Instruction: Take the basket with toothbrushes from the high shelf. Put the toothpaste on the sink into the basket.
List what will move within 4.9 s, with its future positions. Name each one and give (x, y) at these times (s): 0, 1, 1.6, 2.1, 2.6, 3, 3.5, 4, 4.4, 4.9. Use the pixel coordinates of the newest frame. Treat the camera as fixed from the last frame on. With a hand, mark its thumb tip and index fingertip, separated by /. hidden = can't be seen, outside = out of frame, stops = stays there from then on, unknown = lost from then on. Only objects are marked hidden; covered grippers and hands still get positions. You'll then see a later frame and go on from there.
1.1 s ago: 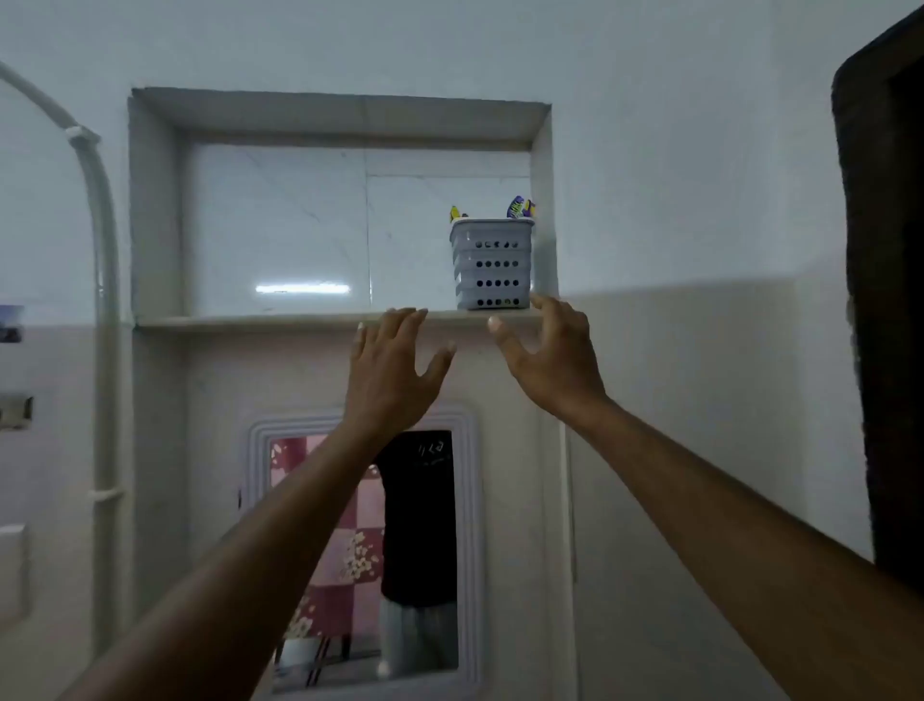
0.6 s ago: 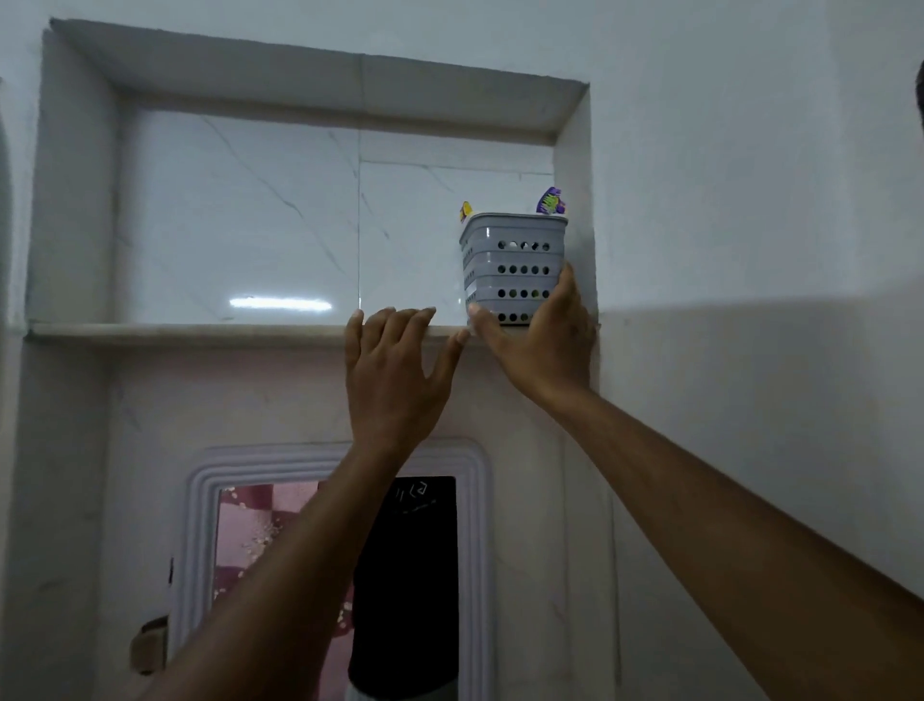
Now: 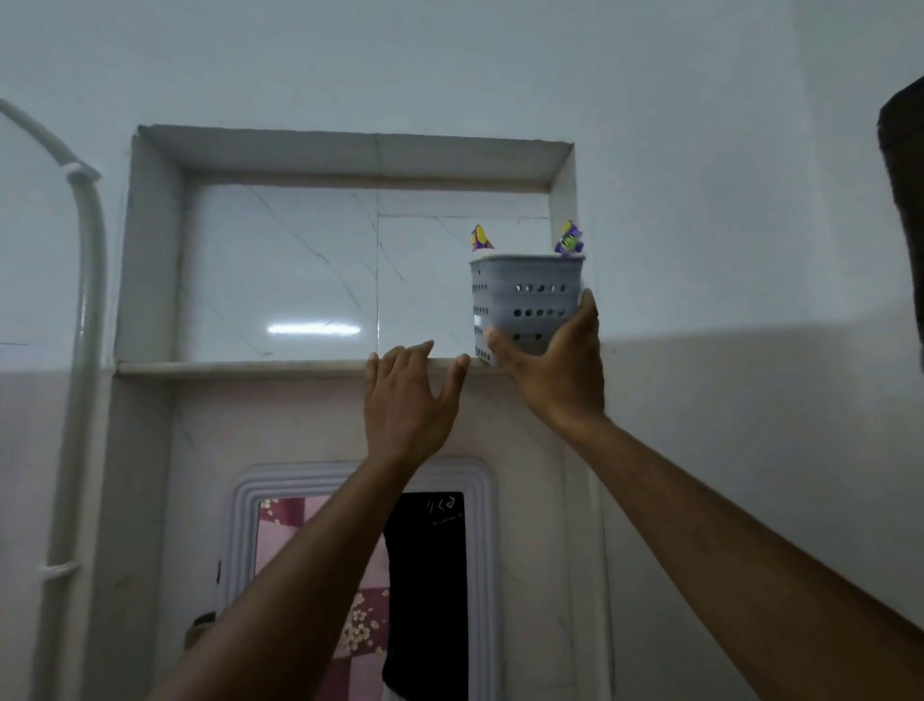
gray perforated toothbrush basket: (527, 306) outside outside outside outside outside outside outside outside outside
left hand: (461, 356)/(429, 339) outside outside outside outside outside outside outside outside outside
right hand: (484, 329)/(579, 287) outside outside outside outside outside outside outside outside outside

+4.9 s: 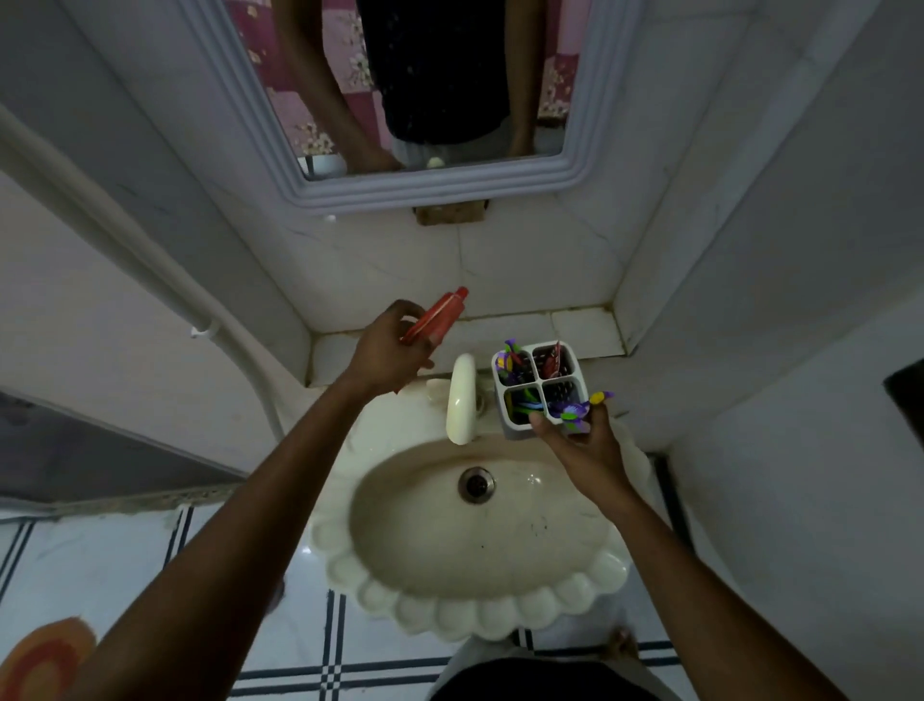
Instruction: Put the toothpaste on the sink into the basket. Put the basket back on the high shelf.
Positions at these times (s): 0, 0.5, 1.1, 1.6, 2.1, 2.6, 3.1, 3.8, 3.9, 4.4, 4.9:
gray perforated toothbrush basket: (540, 389) (543, 402) (547, 404) (543, 400) (556, 398) (732, 312) hidden hidden hidden hidden hidden
red and purple toothpaste tube with white cap: (553, 361) (553, 365) (555, 368) (559, 366) (570, 367) (790, 192) hidden hidden hidden hidden hidden
orange-red toothpaste tube with red cap: (432, 322) (573, 432) (592, 463) (552, 437) (558, 431) outside hidden hidden hidden hidden hidden
left hand: (437, 334)/(425, 319) (503, 376)/(500, 364) (530, 403)/(531, 377) (530, 386)/(519, 356) (497, 387)/(477, 360) (604, 270)/(557, 221) unknown
right hand: (530, 418)/(562, 398) (557, 408)/(558, 401) (553, 413)/(555, 407) (533, 430)/(581, 389) (509, 431)/(588, 393) (686, 316)/(802, 244) unknown

